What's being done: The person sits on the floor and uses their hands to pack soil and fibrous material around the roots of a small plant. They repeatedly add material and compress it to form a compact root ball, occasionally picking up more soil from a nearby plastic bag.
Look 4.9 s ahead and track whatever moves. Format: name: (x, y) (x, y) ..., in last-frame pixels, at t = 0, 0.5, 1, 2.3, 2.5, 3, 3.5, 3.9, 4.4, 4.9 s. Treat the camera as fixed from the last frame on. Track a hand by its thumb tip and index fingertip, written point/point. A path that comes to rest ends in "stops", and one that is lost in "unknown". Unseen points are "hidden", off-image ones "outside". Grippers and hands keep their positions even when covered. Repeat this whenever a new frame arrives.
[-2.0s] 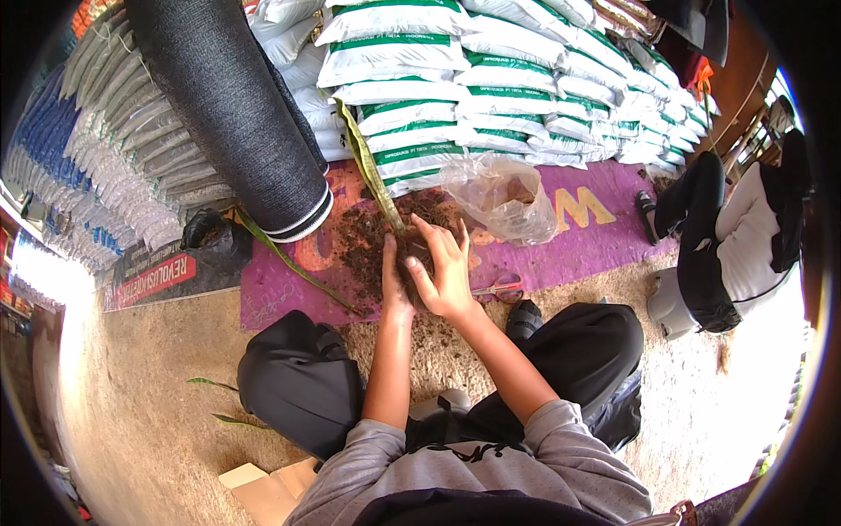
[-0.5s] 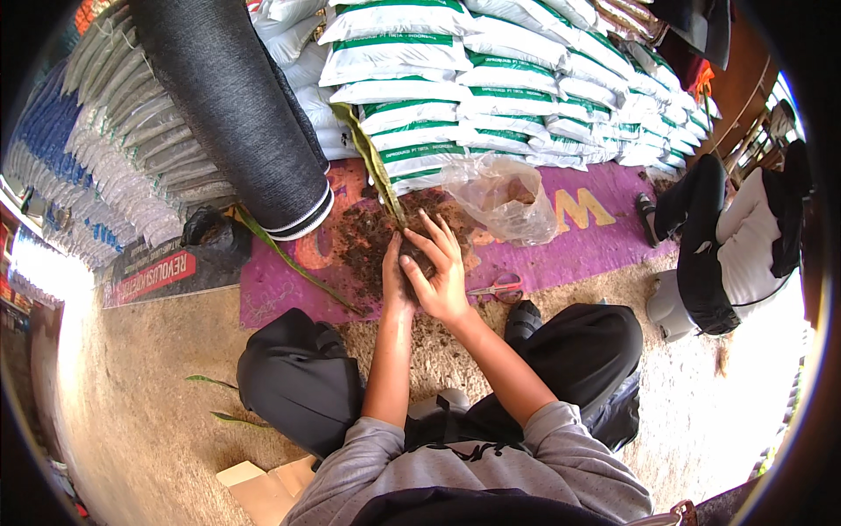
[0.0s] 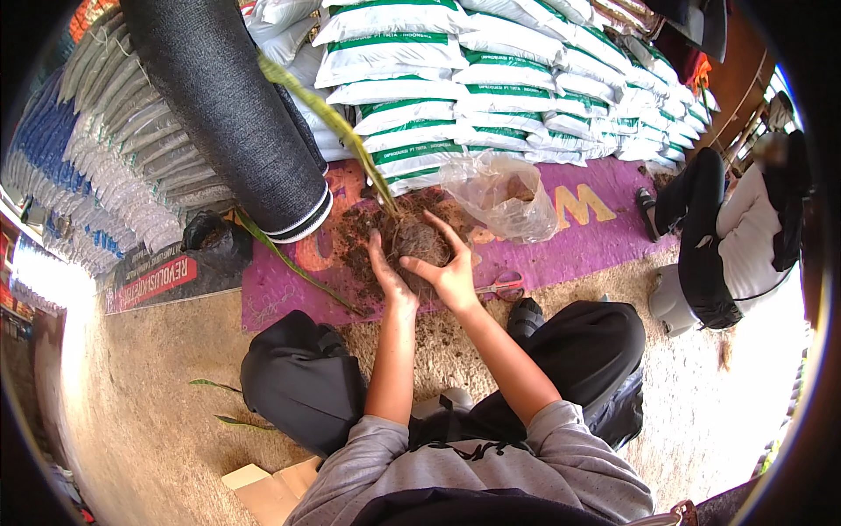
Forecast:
snake plant with fibrous soil root ball: (415, 247) (408, 253) (406, 260) (404, 247) (406, 247) (428, 274) (414, 247) (422, 242) (414, 248) (415, 249)
left hand: (364, 236)/(388, 218) (376, 237)/(407, 219) (379, 242)/(401, 228) (369, 234)/(399, 218) (377, 237)/(395, 226) (413, 247)/(422, 243) (370, 234)/(408, 222) (385, 234)/(404, 219) (387, 234)/(410, 222) (388, 235)/(409, 224)
right hand: (404, 264)/(422, 217) (394, 278)/(420, 200) (393, 285)/(404, 220) (396, 266)/(420, 215) (396, 266)/(419, 214) (420, 225)/(436, 188) (404, 264)/(422, 218) (412, 255)/(440, 202) (403, 263)/(425, 211) (404, 260)/(421, 216)

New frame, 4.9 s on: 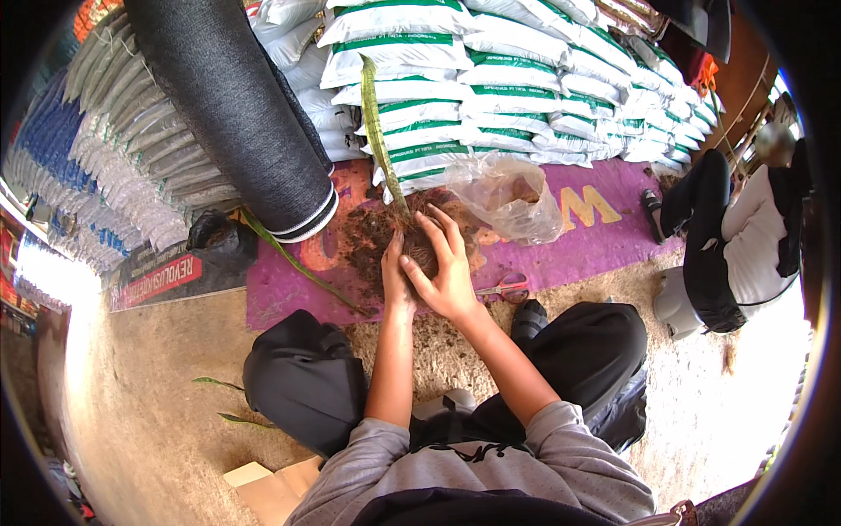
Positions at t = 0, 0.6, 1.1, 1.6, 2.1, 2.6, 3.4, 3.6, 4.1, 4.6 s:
left hand: (391, 236)/(412, 224) (391, 230)/(407, 217) (404, 238)/(415, 228) (394, 236)/(415, 224) (393, 234)/(400, 223) (395, 236)/(417, 223) (382, 231)/(403, 221) (375, 235)/(403, 224) (380, 235)/(401, 225) (399, 246)/(423, 238)
right hand: (406, 260)/(423, 217) (421, 244)/(443, 211) (425, 247)/(436, 218) (424, 249)/(424, 219) (416, 254)/(437, 214) (411, 252)/(434, 205) (407, 265)/(434, 217) (405, 266)/(431, 221) (482, 225)/(458, 207) (405, 276)/(431, 224)

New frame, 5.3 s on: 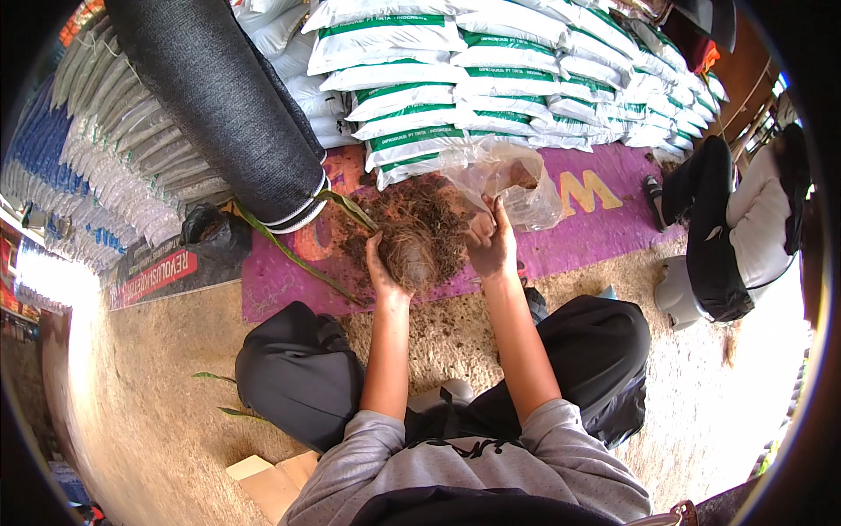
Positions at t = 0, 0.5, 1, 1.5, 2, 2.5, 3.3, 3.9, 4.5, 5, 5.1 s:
snake plant with fibrous soil root ball: (409, 255) (411, 250) (395, 248) (411, 245) (446, 236) (417, 245) (390, 258) (372, 250) (358, 248) (368, 252) (369, 251)
left hand: (375, 234)/(397, 223) (379, 230)/(396, 222) (372, 235)/(395, 222) (372, 230)/(401, 214) (412, 224)/(409, 207) (390, 232)/(396, 221) (350, 245)/(375, 219) (335, 243)/(359, 213) (318, 245)/(346, 214) (334, 256)/(363, 217) (335, 255)/(363, 216)
right hand: (505, 205)/(480, 196) (437, 158)/(452, 136) (390, 260)/(402, 223) (401, 264)/(428, 214) (434, 240)/(456, 209) (426, 240)/(436, 204) (445, 244)/(439, 230) (413, 264)/(406, 251) (402, 273)/(407, 245) (407, 278)/(411, 229) (416, 270)/(420, 219)

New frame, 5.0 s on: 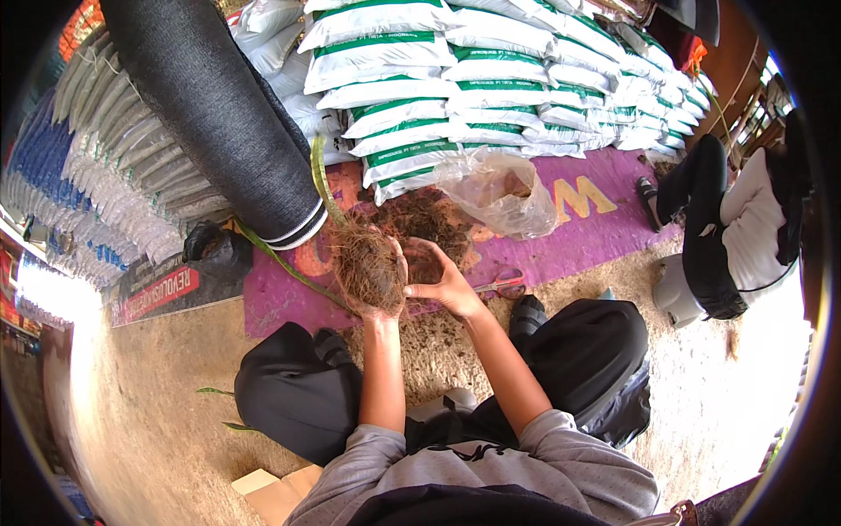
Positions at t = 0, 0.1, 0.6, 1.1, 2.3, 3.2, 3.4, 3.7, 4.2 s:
snake plant with fibrous soil root ball: (368, 264) (369, 264) (397, 264) (420, 257) (433, 259) (413, 269) (404, 263) (395, 260) (387, 256)
left hand: (336, 270)/(363, 231) (337, 268)/(362, 230) (367, 252)/(397, 231) (386, 245)/(410, 232) (386, 238)/(402, 219) (378, 245)/(406, 229) (369, 246)/(395, 230) (356, 244)/(384, 227) (349, 245)/(372, 226)
right hand: (407, 289)/(409, 242) (415, 281)/(417, 232) (389, 290)/(404, 237) (407, 269)/(424, 229) (447, 230)/(437, 220) (458, 226)/(442, 208) (464, 233)/(438, 222) (447, 245)/(425, 249) (411, 276)/(418, 258)

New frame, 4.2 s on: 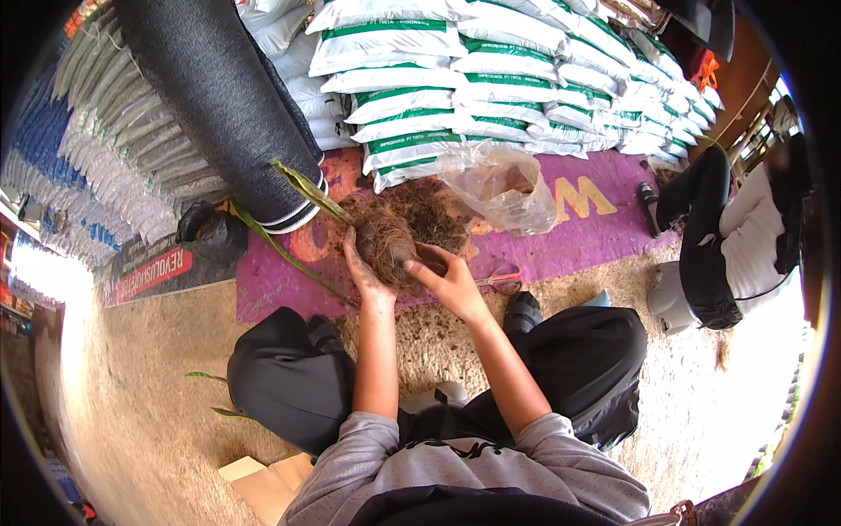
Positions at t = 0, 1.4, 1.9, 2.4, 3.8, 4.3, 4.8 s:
snake plant with fibrous soil root ball: (386, 245) (400, 255) (413, 259) (411, 246) (413, 254) (403, 251) (396, 247)
left hand: (348, 231)/(372, 213) (373, 235)/(405, 218) (385, 236)/(412, 221) (378, 234)/(392, 220) (381, 236)/(407, 221) (360, 246)/(395, 217) (355, 242)/(388, 218)
right hand: (410, 266)/(418, 249) (402, 275)/(409, 220) (411, 278)/(417, 229) (415, 254)/(436, 213) (459, 245)/(442, 201) (485, 231)/(462, 204) (431, 256)/(431, 225)

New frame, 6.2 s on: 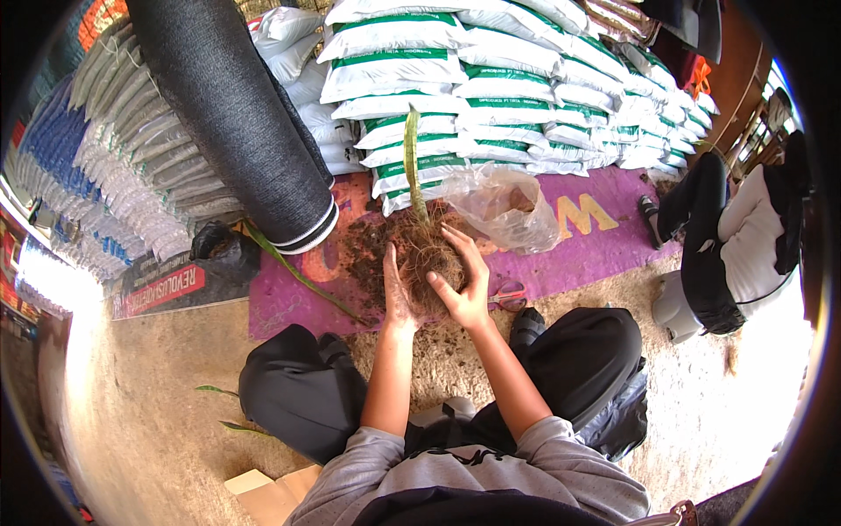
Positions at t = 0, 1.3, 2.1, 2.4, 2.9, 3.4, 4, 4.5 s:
snake plant with fibrous soil root ball: (428, 260) (420, 275) (418, 282) (414, 270) (417, 265) (420, 261) (414, 265) (439, 257)
left hand: (392, 245)/(425, 233) (394, 255)/(417, 243) (402, 263)/(419, 253) (383, 255)/(412, 238) (371, 253)/(403, 234) (388, 250)/(416, 233) (383, 252)/(411, 239) (386, 251)/(398, 237)
right hand: (429, 277)/(443, 233) (416, 281)/(417, 244) (426, 266)/(422, 228) (461, 256)/(449, 220) (423, 263)/(437, 224) (422, 269)/(440, 232) (408, 276)/(421, 237) (447, 249)/(457, 224)

